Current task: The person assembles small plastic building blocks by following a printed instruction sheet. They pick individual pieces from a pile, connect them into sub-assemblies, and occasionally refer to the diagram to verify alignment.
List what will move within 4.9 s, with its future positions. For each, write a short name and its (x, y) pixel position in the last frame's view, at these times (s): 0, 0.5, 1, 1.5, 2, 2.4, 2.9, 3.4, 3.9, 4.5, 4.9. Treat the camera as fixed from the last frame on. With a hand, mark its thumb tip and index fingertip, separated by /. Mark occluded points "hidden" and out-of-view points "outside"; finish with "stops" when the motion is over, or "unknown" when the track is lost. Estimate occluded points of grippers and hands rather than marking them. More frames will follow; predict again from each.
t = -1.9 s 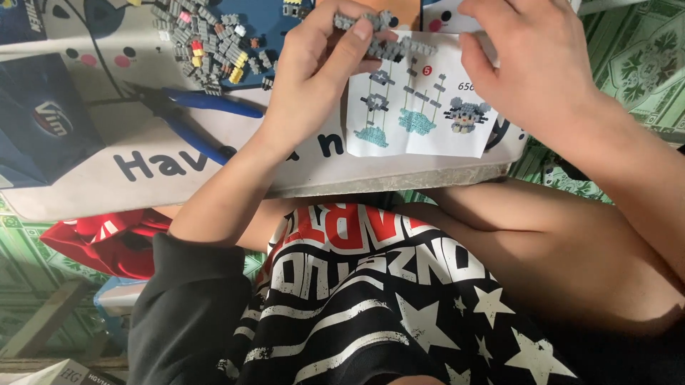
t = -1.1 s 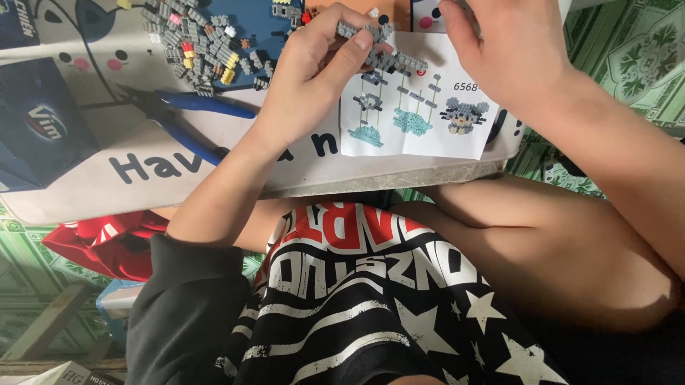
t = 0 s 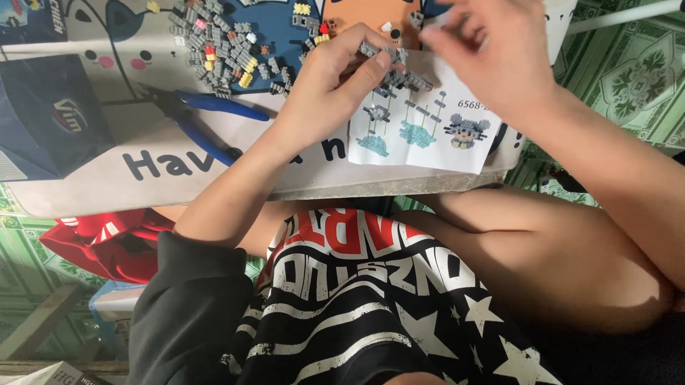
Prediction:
gray block sub-assembly: (396, 70) (393, 68) (375, 84) (371, 85) (349, 66) (383, 64) (400, 86) (396, 79) stops
small gray brick: hidden hidden hidden hidden hidden (432, 70) (414, 76) (415, 66) (418, 75) (426, 68) (425, 64)
left hand: (385, 61)/(393, 60) (384, 59)/(391, 57) (396, 83)/(408, 83) (391, 79)/(394, 88) (352, 30)/(352, 25) (387, 64)/(384, 19) (398, 91)/(395, 75) (396, 83)/(396, 68) (397, 87)/(405, 69) stops
right hand: (434, 30)/(444, 30) outside/(457, 19) (429, 76)/(422, 71) (425, 78)/(425, 72) (440, 95)/(432, 85) (439, 89)/(442, 74) (429, 88)/(425, 72) (429, 83)/(427, 61) (426, 90)/(423, 74) (432, 80)/(434, 66) (429, 81)/(434, 55)

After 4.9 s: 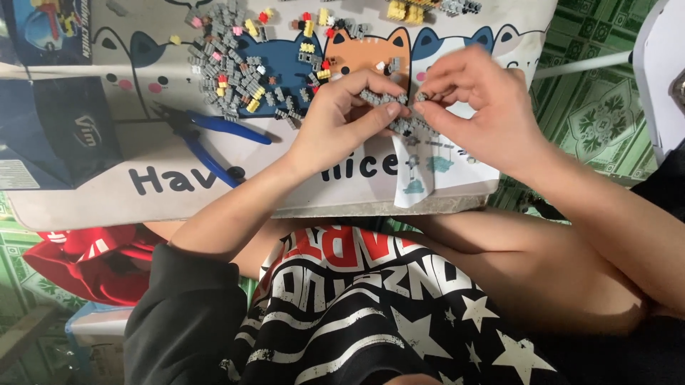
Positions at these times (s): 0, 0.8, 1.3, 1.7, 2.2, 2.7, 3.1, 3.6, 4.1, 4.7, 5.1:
gray block sub-assembly: (396, 111) (413, 134) (395, 109) (398, 114) (398, 117) (399, 116) (399, 116) (398, 116) stops
small gray brick: (420, 97) hidden hidden (412, 106) (407, 104) (409, 103) (408, 103) (405, 103) stops
left hand: (394, 113)/(399, 98) (408, 139)/(414, 129) (396, 114)/(402, 100) (397, 113)/(405, 102) (396, 114)/(404, 103) (397, 115)/(404, 103) (396, 114)/(402, 103) (397, 115)/(403, 103) (396, 113)/(400, 102) stops
right hand: (424, 112)/(427, 91) (432, 109)/(433, 93) (428, 113)/(424, 100) (423, 112)/(420, 104) (420, 111)/(419, 103) (421, 111)/(422, 101) (420, 112)/(421, 100) (418, 113)/(419, 102) (413, 110)/(418, 103) (414, 108)/(418, 98) (417, 107)/(414, 95)

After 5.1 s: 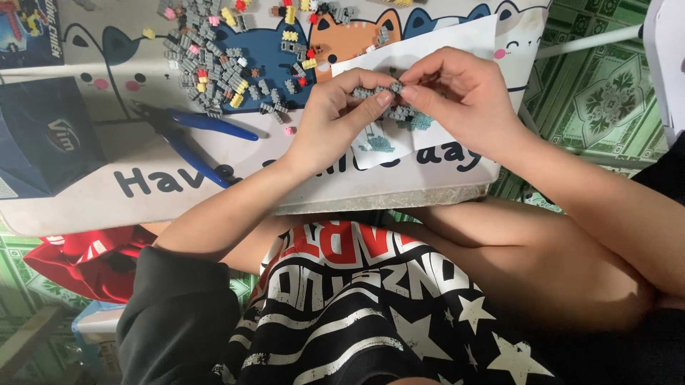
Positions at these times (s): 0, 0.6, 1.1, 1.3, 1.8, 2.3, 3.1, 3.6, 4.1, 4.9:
gray block sub-assembly: (387, 102) (388, 101) (387, 100) (386, 103) (385, 108) (398, 133) (413, 128) (384, 116) (381, 114) (389, 128)
printed instruction sheet: (415, 96) (415, 96) (415, 96) (415, 96) (415, 96) (415, 96) (428, 73) (392, 106) (388, 108) (363, 110)
left hand: (385, 99)/(395, 88) (387, 102)/(394, 89) (385, 100)/(395, 88) (389, 106)/(396, 92) (396, 114)/(396, 106) (407, 144)/(408, 136) (415, 147)/(419, 134) (388, 137)/(392, 130) (384, 131)/(384, 129) (395, 134)/(392, 126)
right hand: (410, 97)/(408, 83) (407, 98)/(411, 92) (409, 96)/(407, 89) (408, 98)/(408, 96) (408, 110)/(407, 97) (409, 82)/(394, 66) (384, 60)/(383, 56) (437, 125)/(445, 114) (414, 187)/(438, 159) (440, 161)/(458, 136)

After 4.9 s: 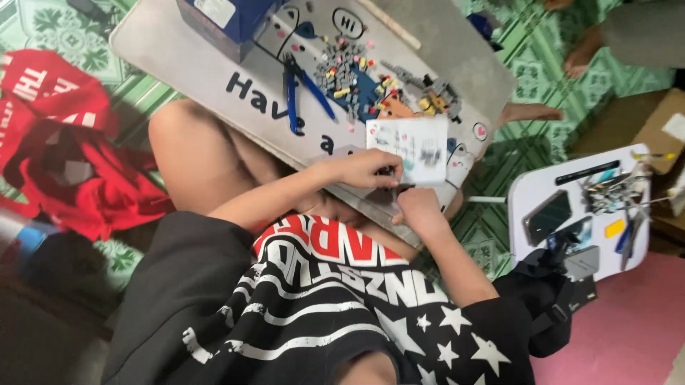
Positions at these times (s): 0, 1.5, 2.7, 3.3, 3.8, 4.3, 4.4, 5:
gray block sub-assembly: (392, 180) (371, 161) (379, 152) (373, 135) (377, 124) (393, 53) (389, 46) (381, 21)
small gray brick: hidden hidden hidden (394, 117) (401, 118) (398, 80) (397, 72) (393, 15)
left hand: (395, 185)/(394, 180) (367, 156)/(371, 155) (366, 141)/(372, 140) (366, 126)/(369, 126) (358, 110)/(374, 113) (383, 46)/(389, 48) (381, 28)/(389, 32) (370, 19)/(380, 9)
right hand: (393, 224)/(411, 211) (391, 111)/(389, 109) (372, 104)/(370, 99) (395, 125)/(399, 113) (399, 123)/(405, 111) (410, 53)/(421, 42) (409, 32)/(421, 21) (391, 24)/(396, 13)

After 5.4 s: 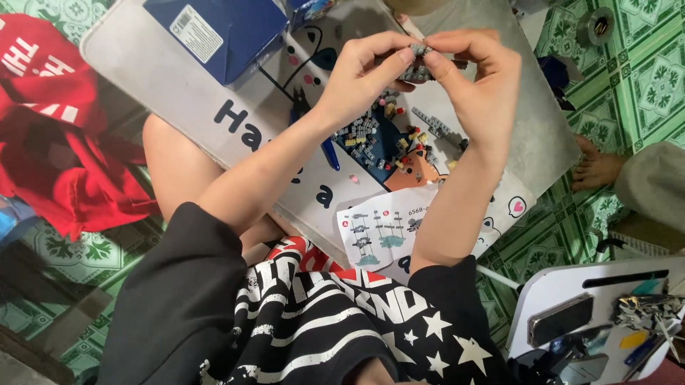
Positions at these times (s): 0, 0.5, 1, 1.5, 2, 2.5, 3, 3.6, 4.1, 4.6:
gray block sub-assembly: (416, 64) (420, 73) (417, 78) (417, 79) (413, 77) (411, 76) (412, 79) (400, 69) stops
small gray brick: (422, 50) (424, 61) (421, 67) (419, 66) (415, 66) (414, 66) (417, 69) (413, 58) (414, 59) (421, 62)
left hand: (408, 56)/(423, 52) (413, 64)/(423, 67) (411, 70)/(421, 73) (410, 73)/(418, 75) (407, 74)/(413, 70) (405, 74)/(414, 69) (405, 73)/(412, 74) (409, 71)/(408, 55) (410, 68)/(414, 55) (415, 71)/(418, 57)
right hand: (426, 61)/(433, 45) (430, 75)/(439, 60) (427, 78)/(433, 64) (425, 77)/(430, 65) (421, 75)/(424, 62) (425, 76)/(426, 63) (424, 78)/(432, 68) (420, 69)/(421, 50) (424, 69)/(425, 56) (430, 73)/(430, 63)

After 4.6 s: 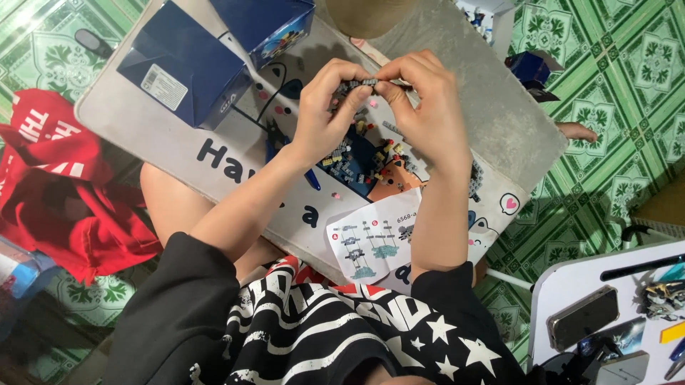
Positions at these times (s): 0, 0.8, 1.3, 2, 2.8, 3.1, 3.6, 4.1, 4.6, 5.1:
gray block sub-assembly: (355, 87) (370, 90) (369, 86) (365, 86) (377, 82) (350, 132) (384, 218) (380, 216) (360, 201) (355, 208)
printed instruction sheet: (375, 237) (375, 237) (375, 237) (375, 237) (375, 237) (375, 237) (399, 226) (397, 213) (396, 220) (394, 227)
left hand: (368, 90)/(367, 78) (368, 90)/(371, 78) (369, 87)/(372, 74) (373, 89)/(373, 77) (370, 87)/(373, 77) (354, 135)/(355, 128) (370, 214)/(372, 205) (371, 209)/(373, 205) (350, 191)/(354, 189) (345, 195)/(349, 192)
right hand: (381, 90)/(377, 81) (391, 81)/(385, 79) (391, 77)/(383, 76) (385, 87)/(382, 78) (415, 101)/(415, 81) (594, 263)/(589, 245) (394, 250)/(399, 223) (381, 232)/(393, 217) (417, 235)/(415, 230) (412, 246)/(409, 244)

